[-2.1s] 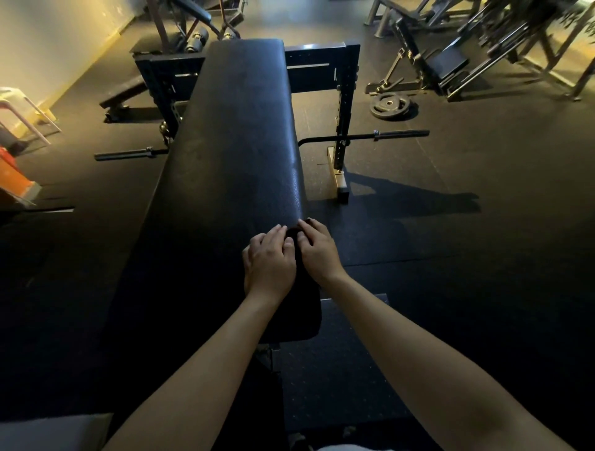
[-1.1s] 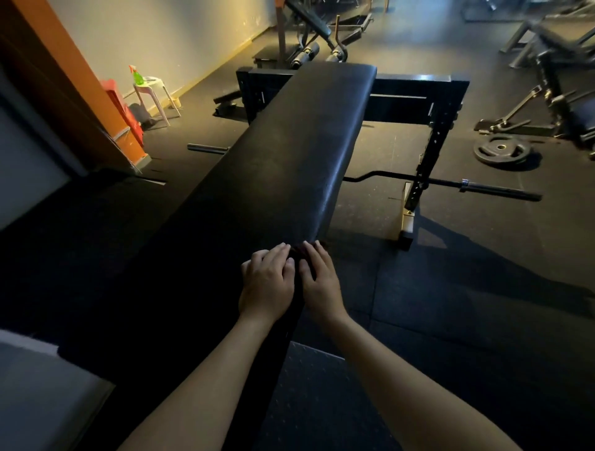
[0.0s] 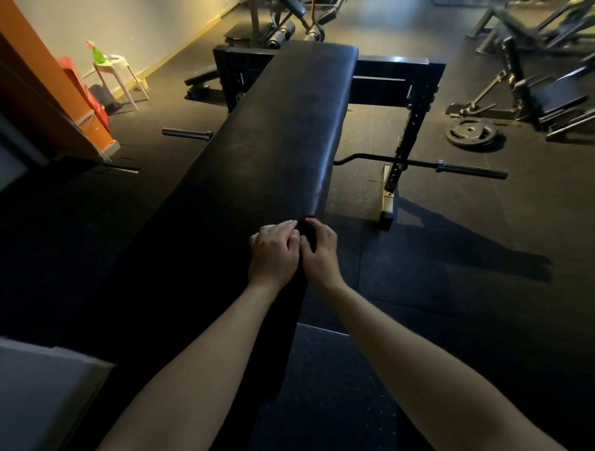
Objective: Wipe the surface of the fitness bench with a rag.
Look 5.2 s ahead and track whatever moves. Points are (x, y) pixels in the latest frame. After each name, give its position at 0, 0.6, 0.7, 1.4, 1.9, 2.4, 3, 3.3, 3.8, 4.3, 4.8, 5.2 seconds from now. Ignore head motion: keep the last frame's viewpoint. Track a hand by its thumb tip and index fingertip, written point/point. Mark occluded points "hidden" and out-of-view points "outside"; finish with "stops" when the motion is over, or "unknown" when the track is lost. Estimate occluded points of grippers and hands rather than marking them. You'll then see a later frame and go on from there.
reddish-brown rag: (306, 230) (309, 218) (311, 219) (329, 148) (330, 145) (325, 146) (332, 103) (336, 103) (339, 94) (343, 86) (345, 78) (343, 74)
left hand: (293, 231)/(293, 223) (294, 230)/(293, 216) (294, 230)/(292, 216) (323, 178)/(312, 158) (324, 161)/(317, 155) (324, 161)/(315, 152) (333, 121)/(325, 114) (335, 110)/(328, 109) (337, 99)/(331, 97) (338, 90)/(335, 87) (338, 85)/(335, 83) (339, 89)/(335, 81)
right hand: (302, 235)/(306, 219) (301, 229)/(302, 215) (303, 231)/(303, 216) (325, 153)/(324, 141) (328, 155)/(322, 144) (329, 148)/(323, 135) (337, 103)/(333, 97) (340, 108)/(333, 99) (343, 97)/(340, 90) (345, 87)/(344, 81) (343, 85)/(343, 79) (344, 79)/(344, 74)

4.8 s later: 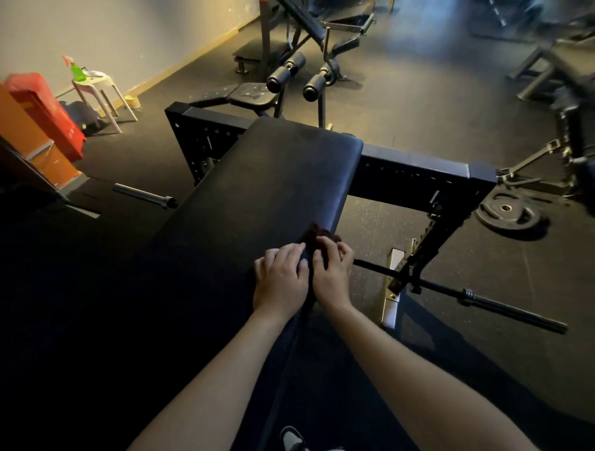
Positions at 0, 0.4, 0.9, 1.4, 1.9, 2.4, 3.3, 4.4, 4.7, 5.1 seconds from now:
reddish-brown rag: (320, 237) (322, 221) (323, 218) (325, 196) (333, 178) (337, 173) (347, 161) (353, 140) (351, 136) (334, 129)
left hand: (302, 258)/(301, 244) (305, 262)/(302, 240) (315, 245)/(315, 227) (316, 227)/(315, 208) (322, 207)/(319, 192) (328, 196)/(325, 182) (342, 172)/(336, 161) (350, 152)/(347, 144) (350, 151)/(345, 140) (330, 133)/(321, 126)
right hand: (316, 251)/(316, 238) (320, 233)/(323, 219) (325, 226)/(329, 209) (332, 198)/(334, 185) (341, 181)/(343, 169) (344, 179)/(345, 167) (351, 167)/(351, 156) (358, 143)/(356, 136) (356, 138)/(351, 133) (342, 130)/(332, 125)

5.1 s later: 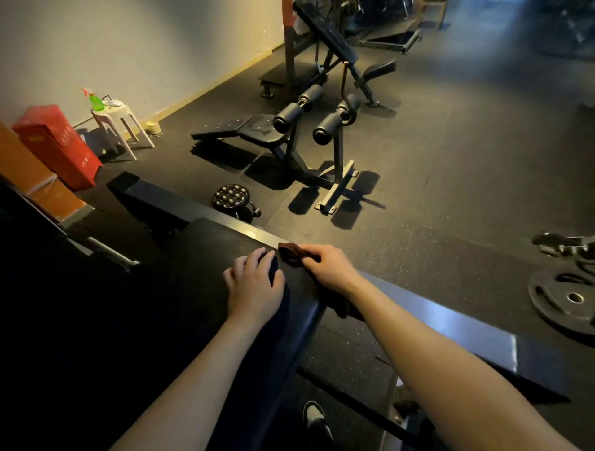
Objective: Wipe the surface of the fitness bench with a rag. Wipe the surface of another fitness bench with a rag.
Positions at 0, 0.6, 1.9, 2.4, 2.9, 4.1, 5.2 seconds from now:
reddish-brown rag: (293, 255) (239, 235) (394, 310) outside outside outside (570, 168)
left hand: (279, 268)/(271, 250) (234, 244)/(221, 230) (379, 297)/(376, 285) outside outside outside (569, 162)/(556, 154)
right hand: (304, 258)/(292, 247) (256, 245)/(242, 233) (399, 288)/(384, 286) outside outside outside (574, 164)/(559, 151)

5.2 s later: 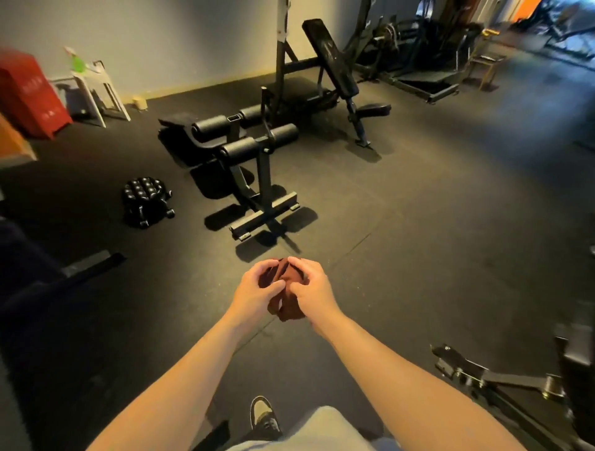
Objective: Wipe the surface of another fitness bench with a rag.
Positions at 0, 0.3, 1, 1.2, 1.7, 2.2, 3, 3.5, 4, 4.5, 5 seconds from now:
reddish-brown rag: (286, 288) (210, 221) (116, 120) (108, 110) (128, 78) (168, 79) (229, 127) (239, 134) (235, 135) (233, 136) (227, 138)
left hand: (287, 280)/(283, 264) (206, 203)/(205, 197) (112, 111)/(112, 103) (102, 95)/(98, 87) (126, 73)/(130, 73) (168, 75)/(171, 78) (220, 126)/(224, 129) (228, 131)/(227, 134) (226, 131)/(223, 134) (225, 133)/(224, 137) (221, 133)/(219, 136)
right hand: (293, 284)/(288, 261) (220, 207)/(213, 193) (122, 112)/(123, 108) (115, 102)/(116, 99) (135, 73)/(132, 70) (173, 76)/(170, 75) (224, 127)/(226, 128) (237, 133)/(238, 134) (236, 134)/(237, 135) (233, 135)/(236, 135) (227, 137)/(229, 137)

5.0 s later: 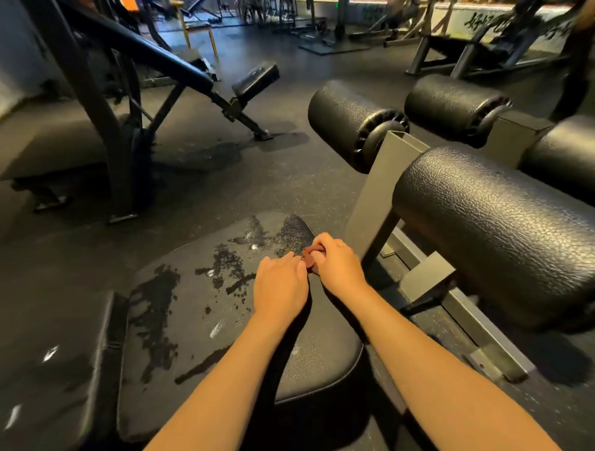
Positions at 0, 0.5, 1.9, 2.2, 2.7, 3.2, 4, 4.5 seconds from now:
reddish-brown rag: (311, 256) (317, 272) (337, 338) (327, 359) (293, 343) (300, 352) (296, 363) (282, 368)
left hand: (295, 260)/(300, 275) (300, 273)/(303, 280) (299, 369)/(304, 351) (294, 376)/(306, 358) (247, 381)/(267, 363) (255, 390)/(270, 360) (242, 391)/(251, 359) (303, 402)/(294, 360)
right hand: (317, 251)/(314, 249) (325, 265)/(319, 258) (347, 343)/(350, 319) (345, 357)/(338, 331) (279, 373)/(277, 372) (299, 386)/(294, 373) (281, 401)/(276, 376) (303, 370)/(295, 349)

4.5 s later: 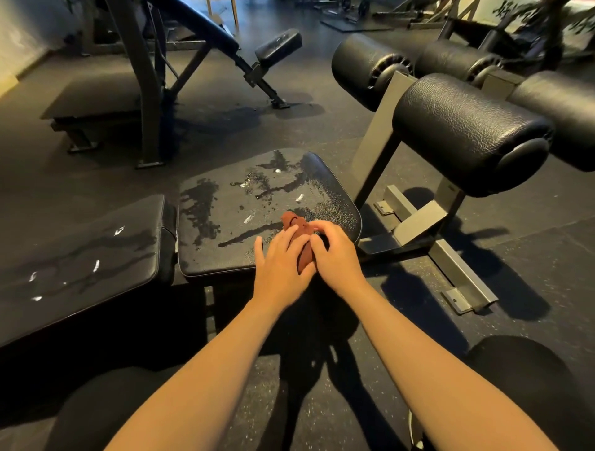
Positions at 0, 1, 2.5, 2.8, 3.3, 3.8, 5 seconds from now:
reddish-brown rag: (299, 236) (218, 240) (195, 237) (185, 242) (183, 246) (246, 244) (259, 215)
left hand: (313, 260)/(307, 235) (232, 261)/(229, 251) (194, 249)/(196, 241) (177, 240)/(179, 231) (191, 256)/(192, 244) (234, 243)/(242, 227) (203, 236)/(210, 228)
right hand: (315, 235)/(310, 224) (267, 247)/(264, 239) (213, 242)/(209, 236) (208, 240)/(204, 235) (212, 257)/(207, 247) (243, 242)/(234, 229) (249, 215)/(259, 202)

